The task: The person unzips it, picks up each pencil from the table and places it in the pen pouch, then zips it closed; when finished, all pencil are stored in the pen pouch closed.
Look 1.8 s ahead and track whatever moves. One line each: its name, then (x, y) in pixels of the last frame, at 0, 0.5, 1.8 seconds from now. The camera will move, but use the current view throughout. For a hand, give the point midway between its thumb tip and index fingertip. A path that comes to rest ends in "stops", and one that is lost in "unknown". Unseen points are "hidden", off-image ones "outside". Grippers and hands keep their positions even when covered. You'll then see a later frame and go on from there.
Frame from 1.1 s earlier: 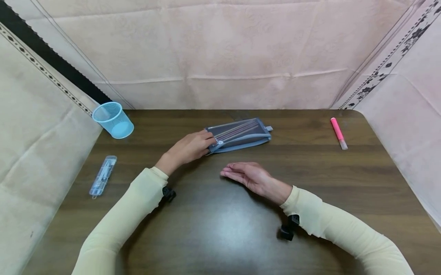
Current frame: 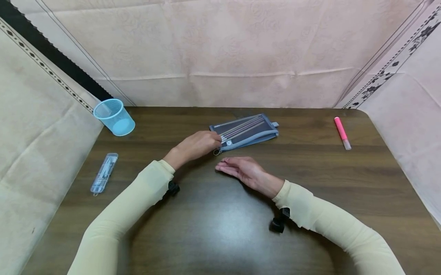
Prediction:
right hand: (223, 160) (221, 153) (251, 145)

